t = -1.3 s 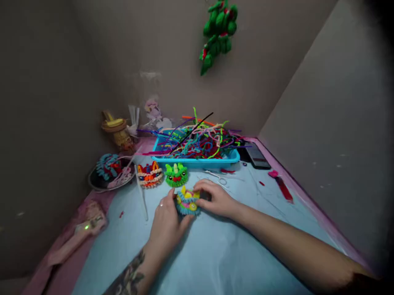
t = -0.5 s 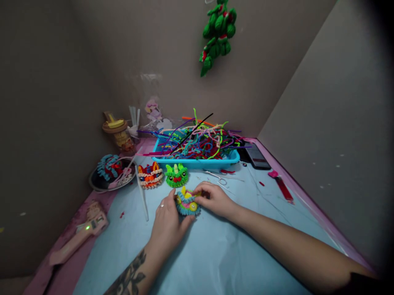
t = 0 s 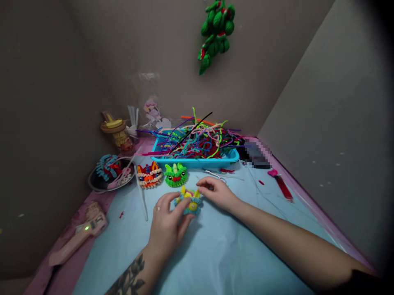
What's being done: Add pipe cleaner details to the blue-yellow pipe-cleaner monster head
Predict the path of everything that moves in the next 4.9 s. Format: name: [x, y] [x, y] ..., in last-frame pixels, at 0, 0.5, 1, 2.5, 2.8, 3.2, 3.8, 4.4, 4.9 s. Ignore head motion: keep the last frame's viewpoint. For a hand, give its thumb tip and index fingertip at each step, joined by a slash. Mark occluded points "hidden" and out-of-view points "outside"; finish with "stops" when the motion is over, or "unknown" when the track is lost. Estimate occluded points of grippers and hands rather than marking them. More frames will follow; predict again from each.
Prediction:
left hand: [188, 214]/[189, 199] [190, 214]/[199, 205] [190, 214]/[198, 205] [189, 214]/[197, 204] [189, 213]/[197, 204] [189, 214]/[198, 205] [176, 205]/[171, 191] [174, 208]/[174, 194] [184, 213]/[176, 193]
right hand: [199, 189]/[197, 187] [199, 190]/[198, 194] [199, 191]/[199, 196] [199, 192]/[200, 197] [199, 193]/[201, 198] [198, 192]/[200, 196] [201, 197]/[199, 199] [202, 191]/[195, 189] [201, 193]/[199, 195]

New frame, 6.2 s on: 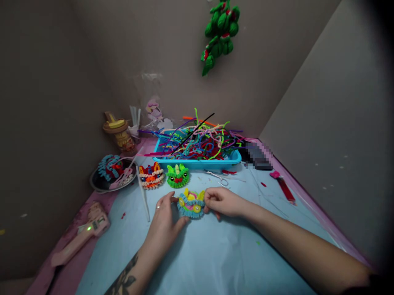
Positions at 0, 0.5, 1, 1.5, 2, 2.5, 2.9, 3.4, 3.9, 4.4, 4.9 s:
right hand: [207, 204]/[209, 205] [208, 193]/[204, 189] [207, 192]/[197, 183] [200, 187]/[195, 188] [200, 190]/[199, 193] [199, 191]/[199, 195] [199, 190]/[196, 190] [204, 196]/[197, 184] stops

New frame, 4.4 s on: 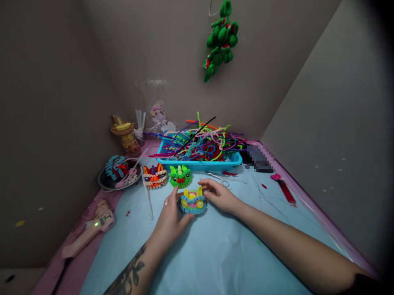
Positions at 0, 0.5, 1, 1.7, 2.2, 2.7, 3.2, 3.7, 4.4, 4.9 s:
left hand: [190, 214]/[179, 187] [190, 211]/[179, 188] [192, 214]/[193, 194] [192, 214]/[200, 200] [188, 214]/[177, 183] [191, 218]/[186, 189] [190, 218]/[185, 189] [190, 218]/[183, 188] [189, 217]/[182, 188] [191, 217]/[186, 189]
right hand: [205, 194]/[199, 184] [205, 197]/[198, 186] [204, 189]/[200, 185] [199, 191]/[200, 195] [207, 204]/[201, 182] [207, 213]/[197, 183] [206, 215]/[196, 184] [207, 214]/[199, 180] [205, 215]/[197, 182] [204, 188]/[196, 180]

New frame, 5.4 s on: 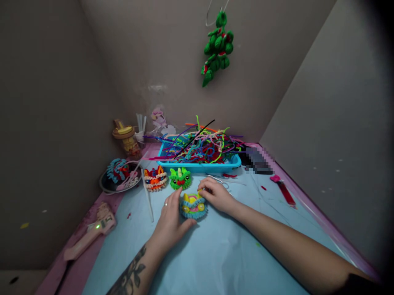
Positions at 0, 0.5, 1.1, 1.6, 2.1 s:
left hand: [191, 220]/[183, 189] [192, 220]/[190, 199] [191, 218]/[181, 190] [190, 220]/[180, 191] [184, 220]/[180, 195]
right hand: [201, 192]/[198, 193] [200, 192]/[198, 192] [199, 192]/[198, 195] [207, 188]/[204, 186] [210, 189]/[206, 186]

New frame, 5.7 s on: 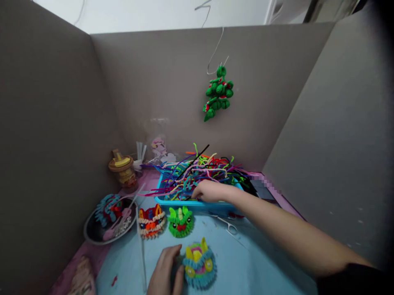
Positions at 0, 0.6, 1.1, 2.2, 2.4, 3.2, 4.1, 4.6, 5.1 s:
short pink pipe cleaner: hidden [190, 185] [202, 228] outside outside outside outside outside outside
left hand: [182, 267]/[183, 250] [177, 264]/[178, 248] [181, 271]/[185, 261] outside outside outside outside outside outside
right hand: [202, 197]/[194, 200] [187, 183]/[187, 183] [203, 220]/[205, 215] outside outside outside outside outside outside

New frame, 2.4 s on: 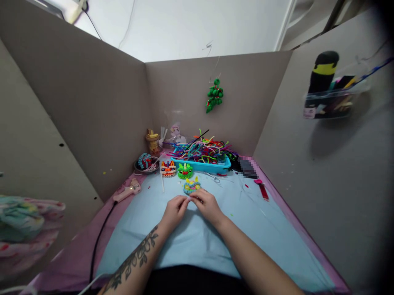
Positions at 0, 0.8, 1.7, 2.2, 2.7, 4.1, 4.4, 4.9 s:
left hand: [189, 201]/[192, 202] [188, 198]/[191, 203] [189, 202]/[191, 199] [194, 197]/[195, 203] [195, 197]/[192, 203] [191, 195]/[192, 201] [188, 198]/[191, 200] [188, 200]/[191, 194]
right hand: [191, 198]/[189, 199] [192, 197]/[188, 197] [193, 199]/[190, 202] [195, 192]/[196, 196] [196, 194]/[193, 190] [195, 198]/[191, 198] [189, 199]/[192, 203] [191, 194]/[194, 201]

